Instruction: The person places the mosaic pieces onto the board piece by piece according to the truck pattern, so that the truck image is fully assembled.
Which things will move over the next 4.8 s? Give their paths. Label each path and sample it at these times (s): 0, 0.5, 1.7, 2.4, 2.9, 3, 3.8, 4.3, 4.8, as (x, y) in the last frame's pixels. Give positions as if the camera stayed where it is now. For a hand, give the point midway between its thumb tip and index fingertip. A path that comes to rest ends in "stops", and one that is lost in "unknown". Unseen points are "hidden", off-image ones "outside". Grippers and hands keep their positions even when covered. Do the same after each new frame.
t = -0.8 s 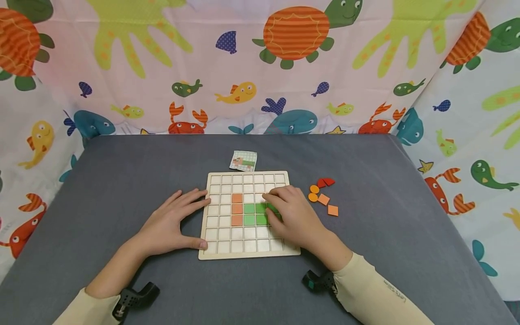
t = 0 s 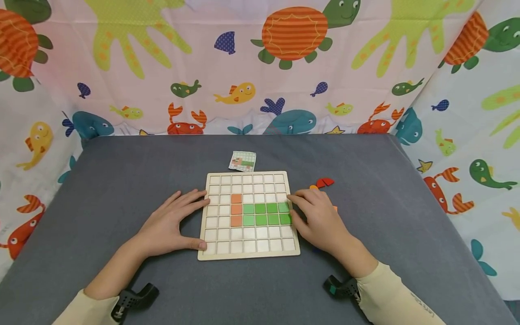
orange square tile: hidden hidden (323, 199) (323, 199) (319, 198) (319, 199) (304, 199) (271, 204) (245, 208)
right hand: (291, 204) (308, 202) (325, 201) (325, 200) (321, 200) (321, 200) (306, 200) (273, 205) (249, 208)

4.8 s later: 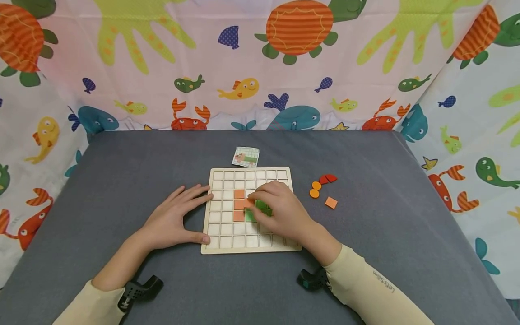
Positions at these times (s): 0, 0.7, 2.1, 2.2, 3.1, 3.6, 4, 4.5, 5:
orange square tile: (248, 204) (229, 211) (226, 217) stops
right hand: (251, 205) (231, 211) (228, 217) (228, 217) (249, 208) (271, 202) (288, 199) (311, 185) (324, 190)

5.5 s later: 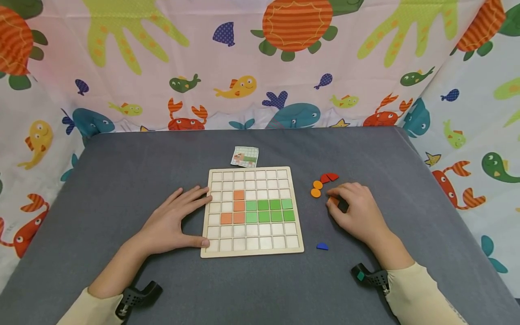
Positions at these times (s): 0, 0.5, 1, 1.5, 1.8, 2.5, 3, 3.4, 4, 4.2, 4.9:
orange square tile: (332, 202) (326, 198) (295, 202) (259, 209) (243, 214) (218, 218) stops
right hand: (329, 198) (322, 196) (291, 202) (257, 211) (240, 216) (215, 217) (209, 215) (210, 216) (220, 208) (229, 203) (275, 186)

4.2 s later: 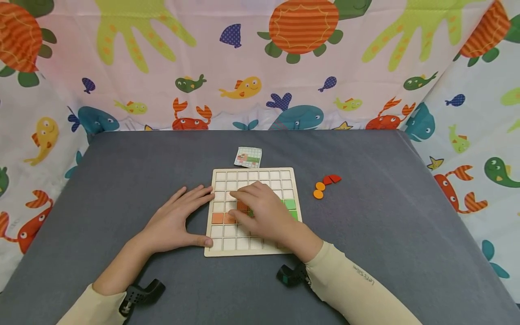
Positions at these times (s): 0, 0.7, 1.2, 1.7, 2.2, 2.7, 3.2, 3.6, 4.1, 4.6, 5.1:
red quarter-circle tile: (336, 179) (336, 179) (336, 179) (336, 179) (336, 178) (336, 177) (325, 175) (307, 179) (289, 186) (255, 193) (234, 195)
right hand: (233, 203) (279, 186) (310, 180) (334, 177) (335, 178) (337, 176) (325, 174) (309, 179) (289, 187) (256, 193) (236, 194)

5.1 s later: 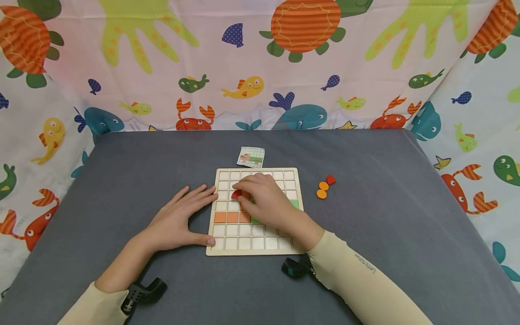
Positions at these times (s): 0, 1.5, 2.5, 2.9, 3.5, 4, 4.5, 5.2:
red quarter-circle tile: (331, 181) (331, 181) (331, 181) (331, 181) (331, 181) hidden hidden (302, 183)
right hand: (238, 194) (244, 191) (291, 190) (312, 183) (328, 178) (328, 178) (327, 176) (297, 182)

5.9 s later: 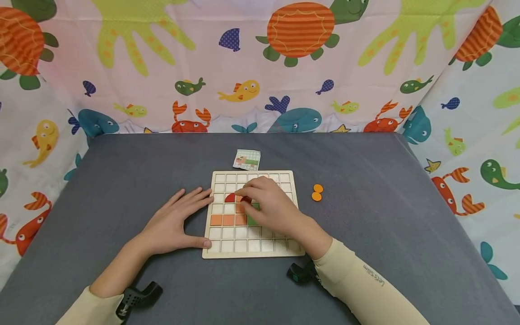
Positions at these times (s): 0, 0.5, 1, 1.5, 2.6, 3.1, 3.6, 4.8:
red quarter-circle tile: (245, 200) (223, 205) (216, 206) stops
right hand: (241, 199) (217, 203) (212, 205) (217, 205) (219, 205) (239, 210) (268, 214) (319, 243)

